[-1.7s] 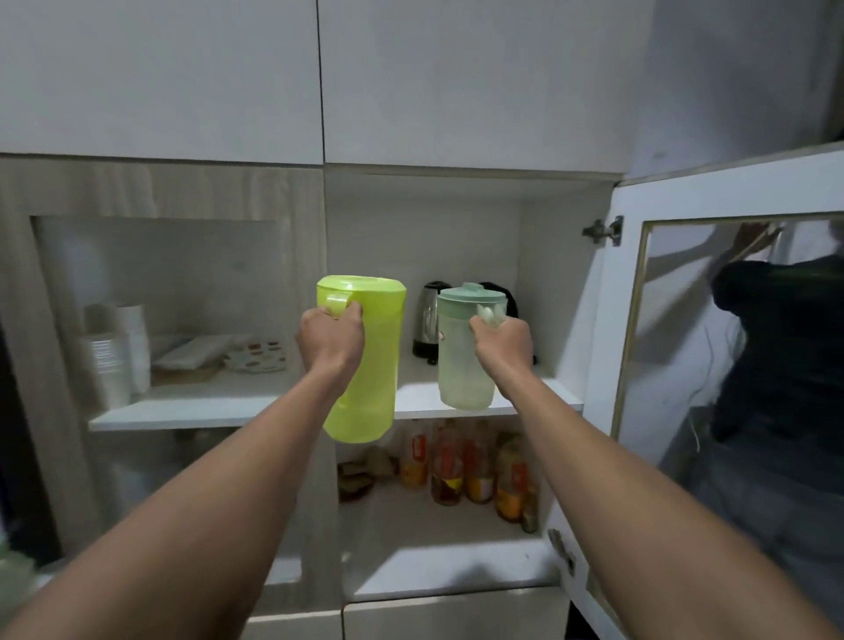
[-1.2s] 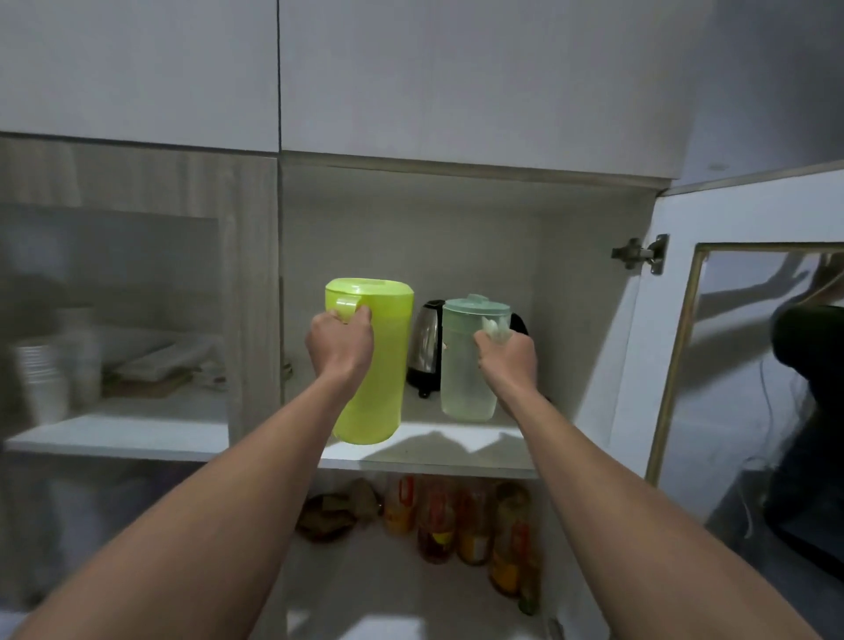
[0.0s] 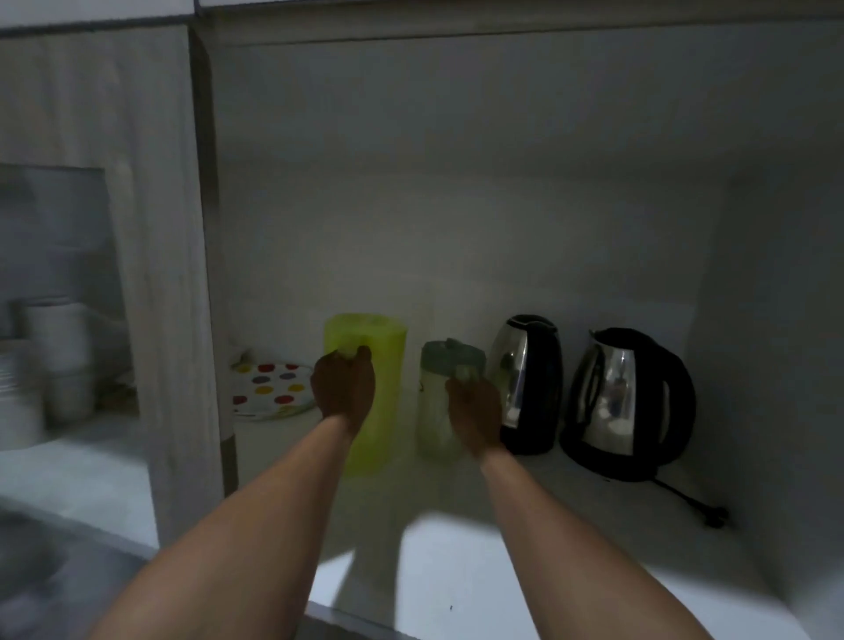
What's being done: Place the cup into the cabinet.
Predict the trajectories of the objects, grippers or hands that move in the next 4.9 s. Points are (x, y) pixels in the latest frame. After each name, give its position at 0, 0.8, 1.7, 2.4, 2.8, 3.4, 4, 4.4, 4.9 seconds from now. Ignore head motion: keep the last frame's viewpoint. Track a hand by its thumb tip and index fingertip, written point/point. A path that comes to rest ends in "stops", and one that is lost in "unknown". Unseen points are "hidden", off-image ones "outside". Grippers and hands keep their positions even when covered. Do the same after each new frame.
lime green plastic pitcher: (368, 393) (378, 368) (371, 367) stops
clear jug with green lid: (448, 400) (445, 386) (448, 378) stops
left hand: (364, 347)/(362, 372) (377, 337)/(365, 353) (381, 377)/(367, 363) outside unknown
right hand: (451, 387)/(449, 404) (436, 369)/(449, 379) (464, 396)/(475, 387) outside unknown

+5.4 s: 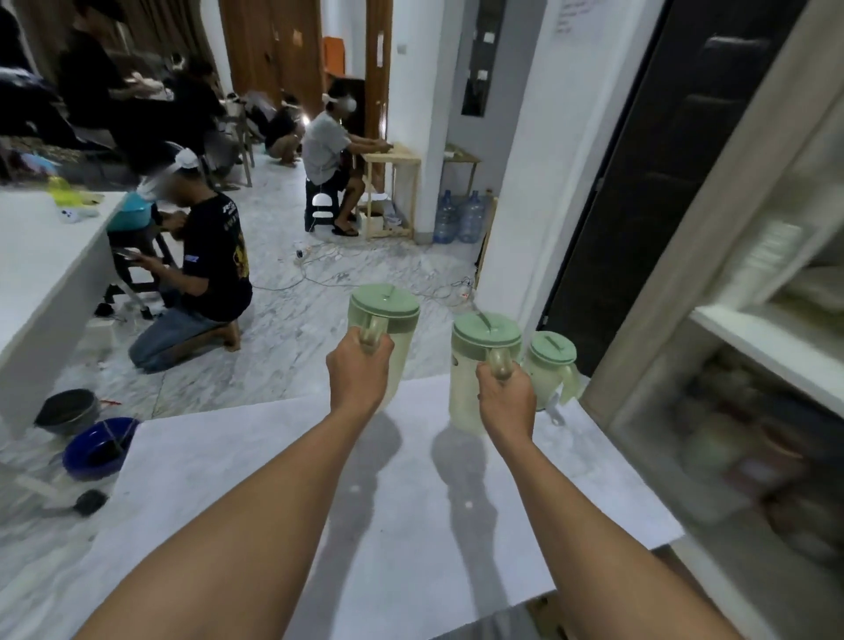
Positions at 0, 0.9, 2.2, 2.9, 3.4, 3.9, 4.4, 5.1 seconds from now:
clear jug with green lid: (382, 340) outside hidden outside outside outside outside outside
clear jug with green lid: (481, 371) outside hidden hidden outside outside outside outside
left hand: (385, 335)/(379, 351) outside unknown

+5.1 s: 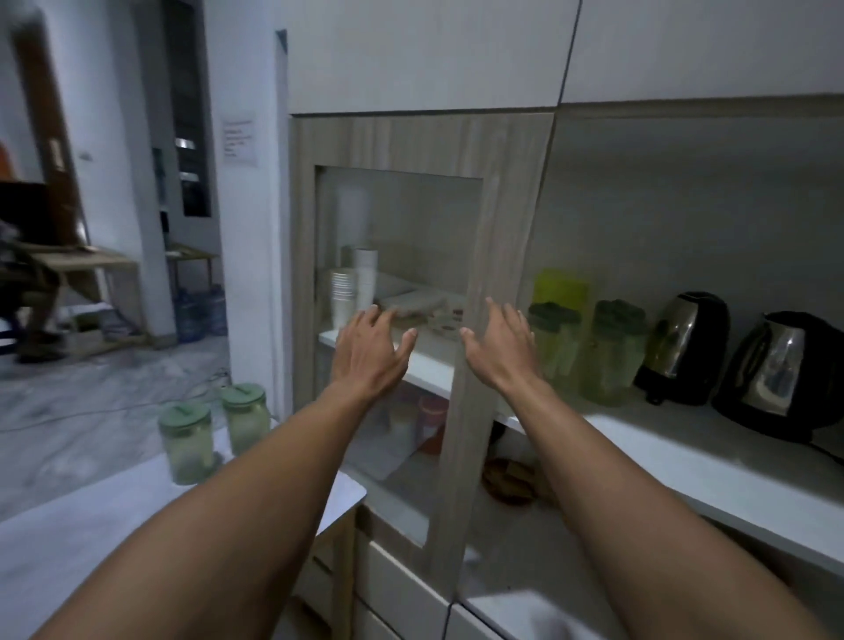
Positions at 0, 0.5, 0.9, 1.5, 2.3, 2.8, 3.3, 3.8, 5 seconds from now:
clear jug with green lid: (189, 442) (189, 442) (189, 442) (189, 442) (175, 427) (164, 385) (195, 344) (245, 331) (625, 385)
clear jug with green lid: (247, 417) (247, 417) (247, 417) (247, 417) (237, 422) (247, 388) (300, 352) (387, 346) outside
left hand: (413, 326)/(392, 305) (226, 353)/(203, 330) (205, 383)/(181, 371) (211, 421)/(185, 434) (185, 430)/(184, 439) (168, 388)/(170, 397) (192, 336)/(192, 351) (250, 311)/(252, 330) (648, 358)/(644, 389)
right hand: (466, 327)/(495, 297) (299, 347)/(322, 322) (256, 369)/(272, 348) (245, 415)/(263, 398) (239, 411)/(244, 417) (246, 377)/(248, 383) (291, 339)/(291, 352) (377, 328)/(375, 342) outside

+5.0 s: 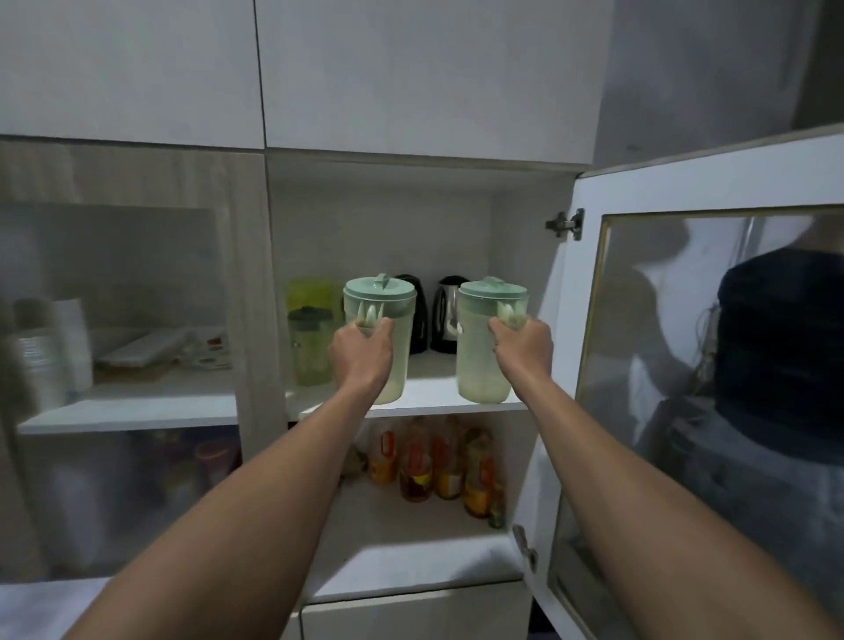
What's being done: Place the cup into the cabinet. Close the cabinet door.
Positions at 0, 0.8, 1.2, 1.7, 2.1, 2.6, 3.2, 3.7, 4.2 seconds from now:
clear jug with green lid: (378, 339) (425, 335) stops
clear jug with green lid: (489, 340) (479, 338) (472, 339) (472, 336) (471, 335) stops
glass-panelled cabinet door: (692, 396) (692, 396) (692, 396) (692, 396) (692, 396) (692, 396) (692, 396) (692, 396) (790, 368)
left hand: (385, 319)/(389, 338) (426, 324)/(429, 333) (429, 327)/(431, 340) (432, 327)/(432, 336) (437, 323)/(418, 335) (449, 302)/(436, 306) (537, 272)/(526, 256) (841, 162)/(833, 135) outside
right hand: (495, 320)/(494, 331) (483, 325)/(481, 331) (473, 332)/(473, 336) (471, 330)/(472, 337) (463, 330)/(475, 340) (495, 325)/(502, 327) (618, 279)/(636, 279) outside outside

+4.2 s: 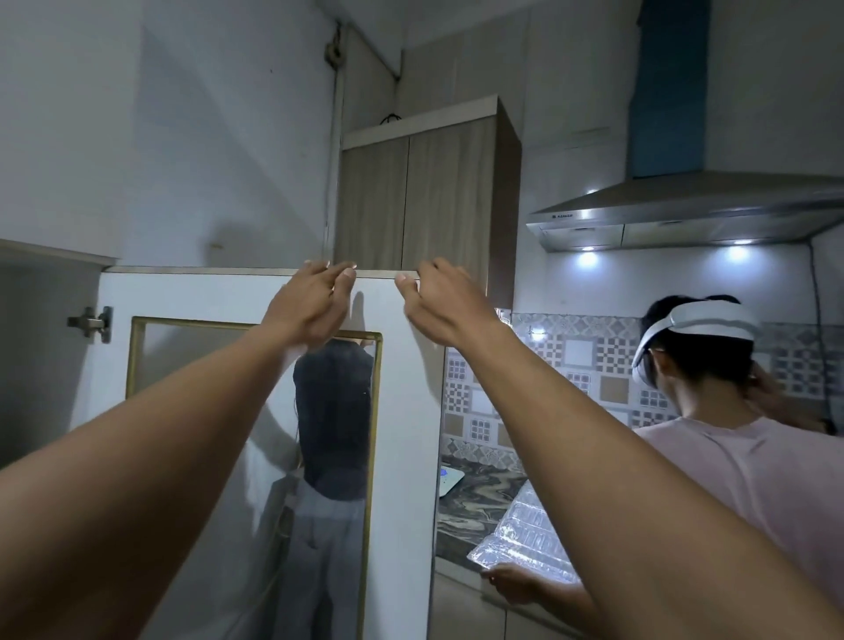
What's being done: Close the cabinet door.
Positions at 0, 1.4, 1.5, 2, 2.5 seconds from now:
glass-panelled cabinet door: (257, 468) outside outside outside outside
right hand: (408, 274)/(420, 285) outside outside outside outside

